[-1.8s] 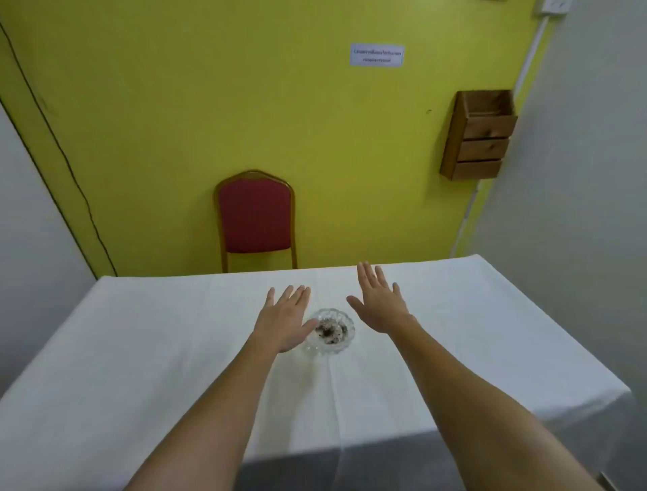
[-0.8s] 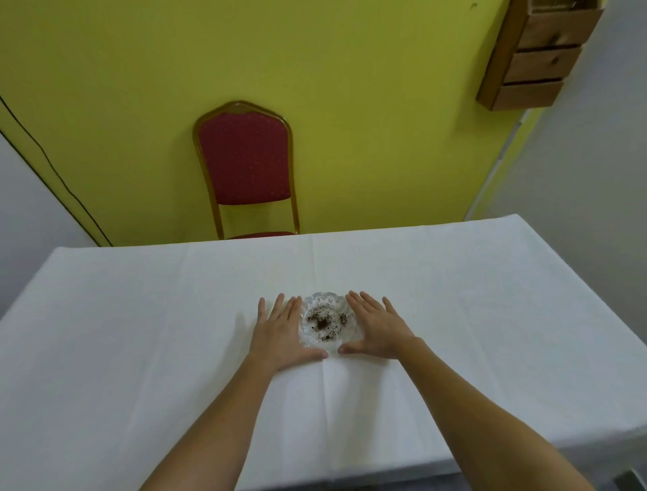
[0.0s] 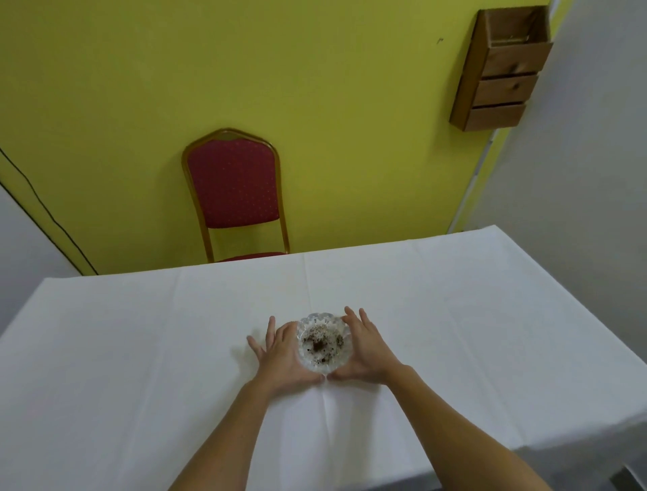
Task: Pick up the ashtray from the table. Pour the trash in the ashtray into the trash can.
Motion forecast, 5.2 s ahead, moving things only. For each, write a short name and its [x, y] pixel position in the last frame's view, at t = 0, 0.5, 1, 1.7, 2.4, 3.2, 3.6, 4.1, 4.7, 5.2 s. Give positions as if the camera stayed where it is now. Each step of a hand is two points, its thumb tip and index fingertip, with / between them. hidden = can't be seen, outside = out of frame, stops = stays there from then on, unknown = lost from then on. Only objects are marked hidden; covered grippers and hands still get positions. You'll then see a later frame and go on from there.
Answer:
round cut-glass ashtray: [323, 343] [319, 322] [380, 340] outside outside outside outside outside outside outside
left hand: [327, 375]/[296, 319] [317, 359]/[287, 287] [375, 385]/[347, 294] outside outside outside outside outside outside outside
right hand: [325, 375]/[342, 311] [310, 369]/[341, 292] [374, 389]/[412, 305] outside outside outside outside outside outside outside

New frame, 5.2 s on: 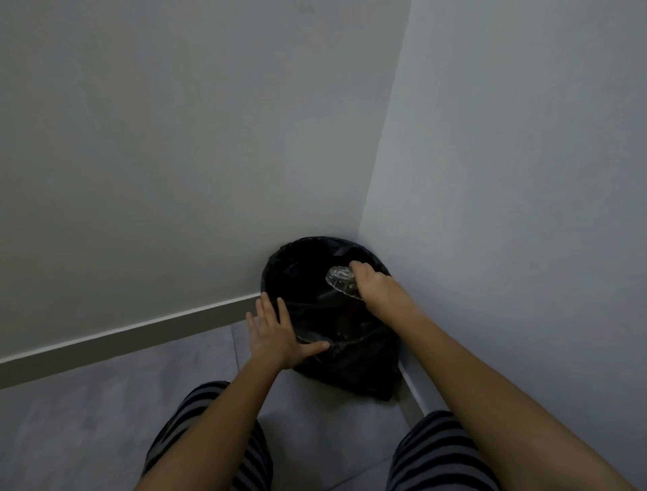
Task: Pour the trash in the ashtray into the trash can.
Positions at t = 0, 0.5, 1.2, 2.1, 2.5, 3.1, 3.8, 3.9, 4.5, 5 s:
round cut-glass ashtray: [345, 282] [353, 313] [357, 314] [357, 313] [352, 304] [351, 309] [351, 307] [351, 305] [371, 290] [352, 282]
left hand: [328, 344]/[278, 296] [327, 344]/[282, 290] [331, 343]/[283, 291] [332, 342]/[287, 292] [332, 341]/[286, 291] [335, 341]/[287, 292] [336, 341]/[287, 292] [335, 342]/[288, 292] [354, 338]/[324, 278] [362, 316]/[329, 266]
right hand: [367, 287]/[355, 262] [366, 308]/[358, 300] [368, 305]/[360, 300] [365, 304]/[356, 298] [364, 301]/[356, 293] [365, 295]/[357, 292] [366, 294]/[361, 293] [364, 294]/[360, 295] [385, 273]/[380, 257] [361, 290]/[360, 254]

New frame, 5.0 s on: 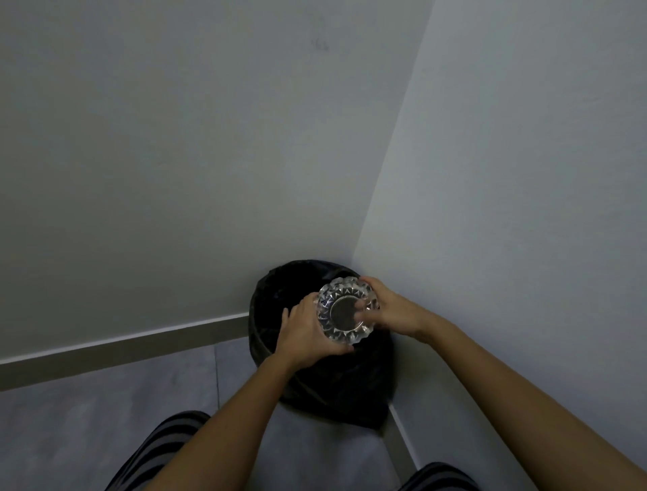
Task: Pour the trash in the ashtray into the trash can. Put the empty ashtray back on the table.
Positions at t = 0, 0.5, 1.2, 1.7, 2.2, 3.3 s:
round cut-glass ashtray: [347, 311] [304, 235] hidden hidden hidden hidden
left hand: [355, 346]/[324, 292] [312, 277]/[263, 206] unknown
right hand: [356, 319]/[357, 282] [314, 270]/[316, 207] unknown

